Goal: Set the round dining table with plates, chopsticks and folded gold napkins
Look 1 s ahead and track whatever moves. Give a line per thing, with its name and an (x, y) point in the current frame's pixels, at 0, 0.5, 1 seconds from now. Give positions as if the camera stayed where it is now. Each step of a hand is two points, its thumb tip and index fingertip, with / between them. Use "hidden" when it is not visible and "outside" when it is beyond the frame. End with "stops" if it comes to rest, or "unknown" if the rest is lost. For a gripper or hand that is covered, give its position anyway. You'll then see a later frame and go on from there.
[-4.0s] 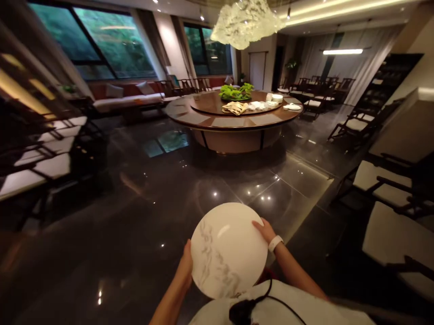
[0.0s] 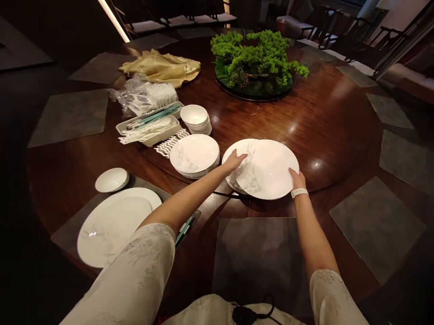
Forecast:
stack of white plates with grey pattern: (267, 169) (255, 163) (239, 162)
left hand: (246, 154)/(236, 149) (212, 204)/(212, 196) outside/(89, 313)
right hand: (287, 169)/(290, 169) (275, 165)/(277, 166) (255, 169)/(269, 167)

